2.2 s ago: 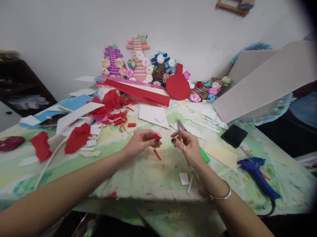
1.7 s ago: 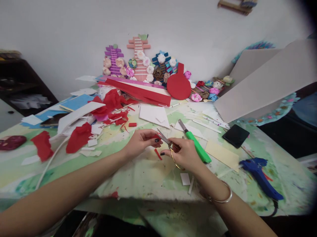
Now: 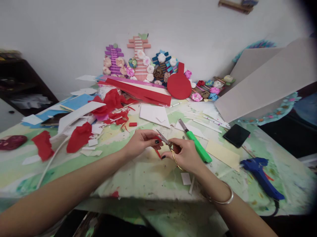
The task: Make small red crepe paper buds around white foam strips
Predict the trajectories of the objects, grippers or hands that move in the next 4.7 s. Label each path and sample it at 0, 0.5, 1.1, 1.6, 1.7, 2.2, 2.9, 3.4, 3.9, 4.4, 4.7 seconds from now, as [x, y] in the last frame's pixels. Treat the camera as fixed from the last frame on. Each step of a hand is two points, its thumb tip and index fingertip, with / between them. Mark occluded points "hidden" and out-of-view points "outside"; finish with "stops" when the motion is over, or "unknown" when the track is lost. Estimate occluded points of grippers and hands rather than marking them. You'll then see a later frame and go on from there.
gold-handled scissors: [170, 145] [170, 145] [171, 145] [173, 142] [171, 143] [171, 145] [172, 144] [172, 144] [173, 143] [178, 139] [174, 142]
left hand: [163, 143]/[163, 141] [163, 145]/[164, 143] [164, 144]/[163, 143] [161, 139]/[162, 142] [161, 140]/[164, 142] [161, 142]/[163, 144] [160, 138]/[161, 138] [161, 140]/[160, 139] [161, 140]/[159, 140] [162, 139]/[156, 139] [162, 146]/[161, 147]
right hand: [159, 154]/[167, 149] [159, 154]/[167, 151] [160, 152]/[171, 153] [163, 149]/[169, 147] [161, 151]/[169, 149] [161, 155]/[170, 151] [161, 151]/[170, 147] [162, 152]/[172, 147] [163, 150]/[173, 146] [168, 141]/[175, 144] [165, 143]/[168, 151]

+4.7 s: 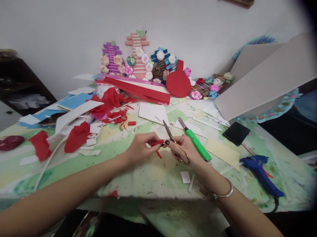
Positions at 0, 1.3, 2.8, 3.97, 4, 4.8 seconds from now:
small red crepe paper piece with white foam strip: [158, 143] [156, 136] [156, 137] [163, 146] [163, 146] [157, 136]
left hand: [161, 144]/[160, 146] [159, 140]/[160, 136] [158, 141]/[159, 137] [159, 149]/[159, 153] [159, 149]/[160, 153] [160, 140]/[160, 137]
right hand: [164, 142]/[167, 150] [165, 147]/[170, 147] [164, 148]/[174, 151] [163, 149]/[169, 155] [163, 149]/[168, 153] [165, 149]/[169, 150]

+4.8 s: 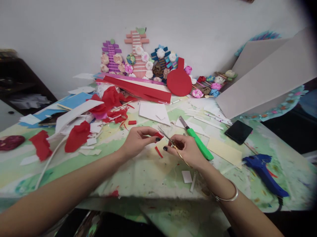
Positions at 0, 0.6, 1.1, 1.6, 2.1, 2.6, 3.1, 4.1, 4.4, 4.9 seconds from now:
small red crepe paper piece with white foam strip: [158, 135] [158, 136] [158, 137] [158, 136] [159, 139] [159, 141] [158, 141] [159, 142] [157, 143] [156, 143]
left hand: [161, 139]/[161, 137] [160, 141]/[162, 136] [160, 141]/[161, 137] [160, 141]/[161, 137] [161, 142]/[163, 141] stops
right hand: [166, 148]/[170, 149] [165, 148]/[170, 149] [165, 149]/[171, 151] [165, 147]/[175, 152] [161, 153]/[171, 151] [158, 155]/[172, 154] [159, 159]/[173, 155] [160, 152]/[172, 150] [161, 156]/[172, 149] [162, 156]/[173, 152]

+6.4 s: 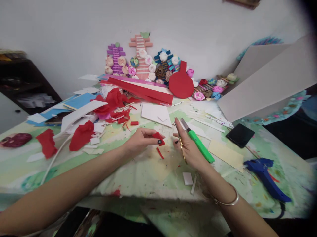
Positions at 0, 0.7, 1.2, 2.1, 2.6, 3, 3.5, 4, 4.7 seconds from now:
gold-handled scissors: [181, 143] [180, 140] [172, 146] [171, 146] [172, 147] [172, 147] [174, 147] [180, 139] [176, 139]
left hand: [162, 142]/[164, 138] [165, 140]/[164, 144] [166, 143]/[167, 145] [164, 144]/[166, 145] [165, 145]/[166, 145] [164, 145]/[165, 146] [165, 144]/[165, 146] [165, 143]/[167, 140] [162, 144]/[167, 144]
right hand: [173, 139]/[176, 120] [169, 145]/[171, 139] [163, 158]/[170, 154] [162, 158]/[169, 154] [162, 157]/[172, 157] [163, 157]/[176, 158] [164, 154]/[177, 157] [175, 141]/[178, 138] [180, 140]/[176, 142]

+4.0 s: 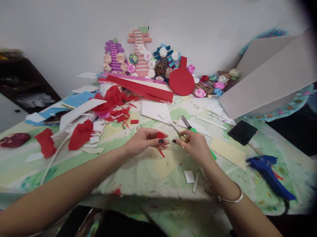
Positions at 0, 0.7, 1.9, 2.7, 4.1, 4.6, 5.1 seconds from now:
gold-handled scissors: [181, 137] [177, 137] [169, 131] [169, 131] [187, 131] [173, 138] [172, 138]
small red crepe paper piece with white foam strip: [161, 136] [159, 140] [169, 141] [169, 139] [154, 127] [155, 126] [155, 129]
left hand: [166, 141]/[168, 138] [162, 142]/[168, 142] [164, 147]/[172, 137] [165, 142]/[167, 139] [156, 127]/[157, 127] [156, 130]/[160, 129] [156, 130]/[160, 128]
right hand: [176, 139]/[179, 136] [181, 137]/[177, 140] [171, 146]/[165, 142] [169, 142]/[169, 136] [181, 136]/[183, 130] [167, 147]/[172, 132] [168, 146]/[172, 131]

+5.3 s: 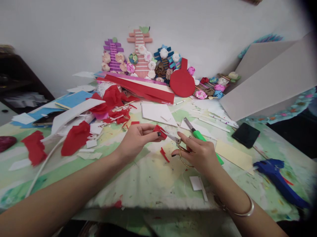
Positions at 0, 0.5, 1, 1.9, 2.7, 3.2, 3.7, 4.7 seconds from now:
gold-handled scissors: [178, 142] [178, 142] [178, 141] [177, 142] [177, 142] [177, 142] [177, 142] [184, 137]
left hand: [162, 134]/[164, 131] [163, 134]/[165, 133] [161, 133]/[164, 132] [164, 134]/[163, 134] [165, 135]/[163, 135] [166, 137]/[165, 137] [164, 139]/[164, 138] [165, 136]/[166, 134]
right hand: [173, 152]/[177, 135] [174, 151]/[178, 136] [173, 151]/[180, 136] [172, 150]/[179, 137] [173, 149]/[180, 137] [172, 148]/[179, 136] [174, 148]/[179, 136] [190, 141]/[187, 129]

